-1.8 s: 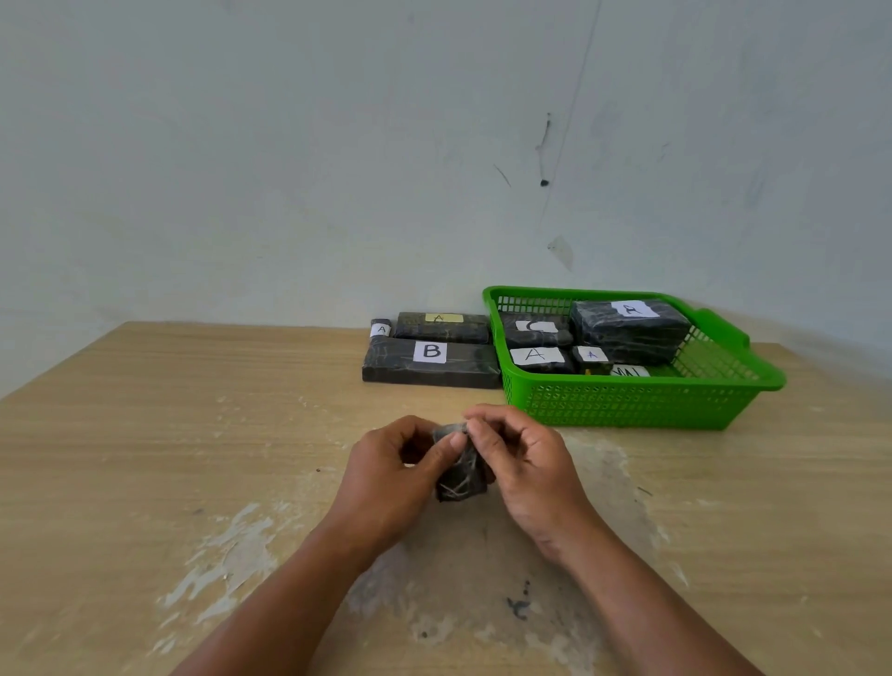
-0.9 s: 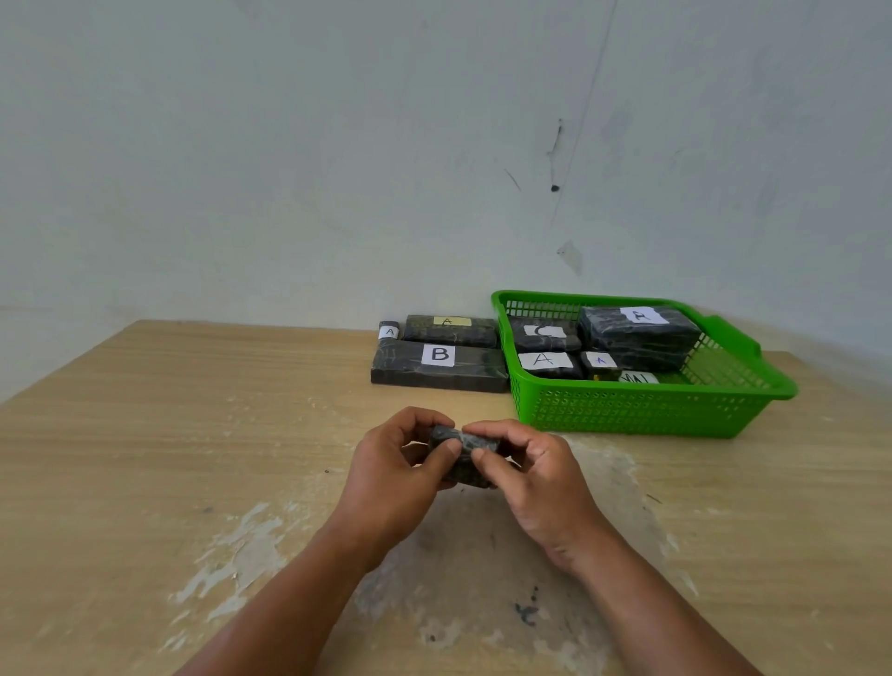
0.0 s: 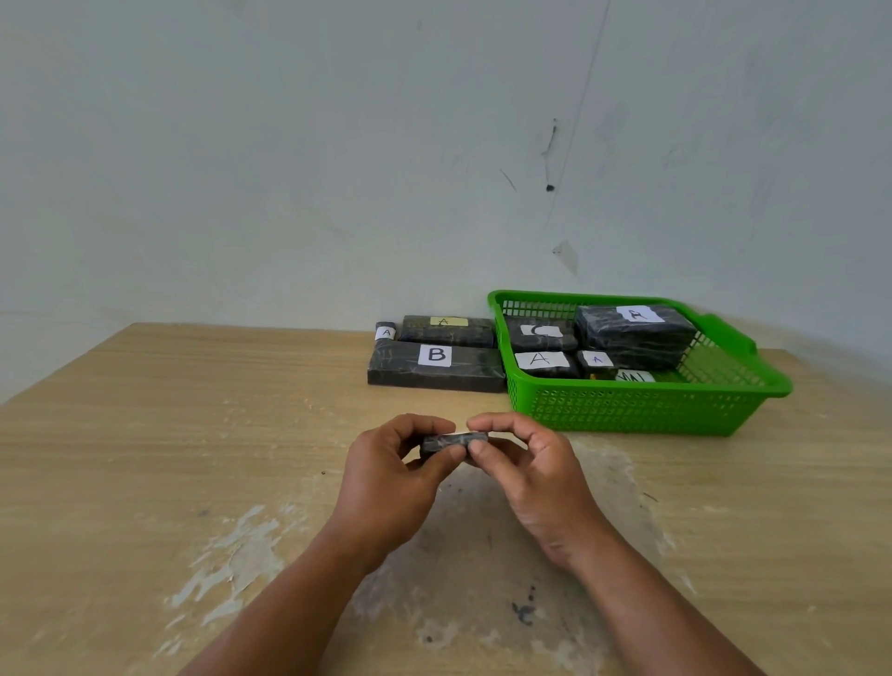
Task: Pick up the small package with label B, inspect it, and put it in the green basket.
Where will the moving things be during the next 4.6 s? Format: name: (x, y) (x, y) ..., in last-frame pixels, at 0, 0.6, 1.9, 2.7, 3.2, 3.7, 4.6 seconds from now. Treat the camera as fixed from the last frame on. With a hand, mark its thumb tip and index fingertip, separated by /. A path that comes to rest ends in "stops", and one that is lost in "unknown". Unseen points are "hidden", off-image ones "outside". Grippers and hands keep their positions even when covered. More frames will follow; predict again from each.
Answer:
small black package labeled B: (454, 445) (459, 438) (456, 446) (457, 457) (461, 456) (471, 454) (461, 448)
left hand: (458, 451)/(451, 430) (452, 445)/(441, 416) (460, 452)/(460, 423) (455, 443)/(440, 426) (439, 437)/(445, 427) (447, 446)/(453, 424) (448, 453)/(444, 402)

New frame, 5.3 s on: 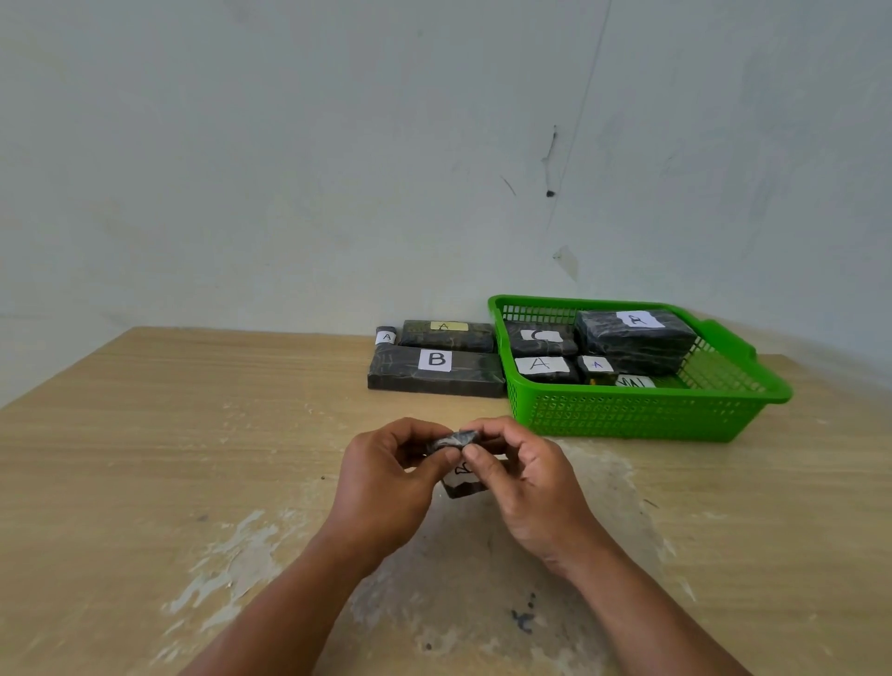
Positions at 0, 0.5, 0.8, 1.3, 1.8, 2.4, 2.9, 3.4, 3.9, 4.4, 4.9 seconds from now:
small black package labeled B: (460, 463) (457, 446) (458, 447) (461, 441) (463, 449) (460, 429) (464, 433) (463, 440) (466, 444) (470, 448) (468, 462)
left hand: (454, 454)/(453, 437) (462, 451)/(452, 418) (460, 447)/(453, 431) (454, 449)/(466, 430) (466, 457)/(462, 430) (439, 441)/(435, 407) (440, 438)/(440, 422) (447, 440)/(444, 430) (446, 436)/(442, 436) (439, 442)/(444, 445) (449, 450)/(455, 444)
right hand: (468, 449)/(462, 436) (466, 450)/(466, 425) (467, 450)/(466, 427) (479, 442)/(473, 429) (482, 448)/(475, 440) (490, 435)/(472, 417) (490, 431)/(464, 424) (490, 430)/(468, 423) (488, 429)/(467, 422) (491, 425)/(470, 430) (470, 443)/(468, 437)

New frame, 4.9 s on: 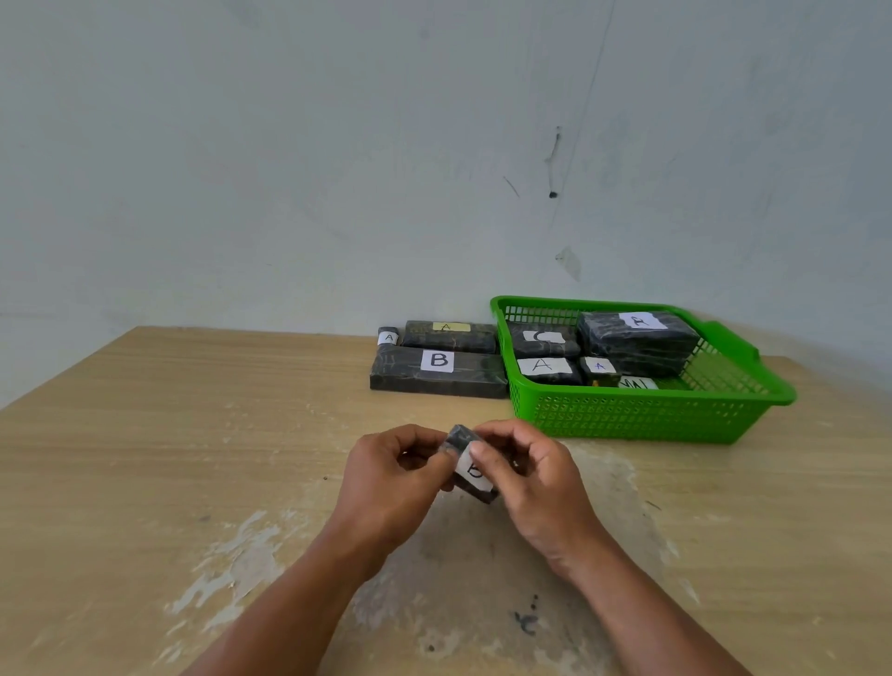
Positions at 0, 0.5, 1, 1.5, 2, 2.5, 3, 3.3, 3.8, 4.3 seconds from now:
small black package labeled B: (471, 463) (478, 468) (477, 467) (477, 462) (462, 453) (475, 416) (561, 322) (581, 332) (645, 373) (638, 381)
left hand: (452, 451)/(458, 445) (466, 470)/(470, 444) (470, 469)/(471, 445) (460, 455)/(465, 439) (444, 442)/(453, 417) (455, 410)/(459, 401) (522, 325)/(524, 312) (530, 343)/(526, 310) (562, 356)/(564, 321) (554, 356)/(568, 322)
right hand: (473, 444)/(470, 438) (473, 448)/(472, 438) (471, 453)/(471, 438) (479, 448)/(471, 429) (469, 455)/(473, 427) (479, 445)/(496, 378) (582, 348)/(581, 293) (594, 354)/(596, 326) (666, 385)/(663, 373) (660, 395)/(662, 387)

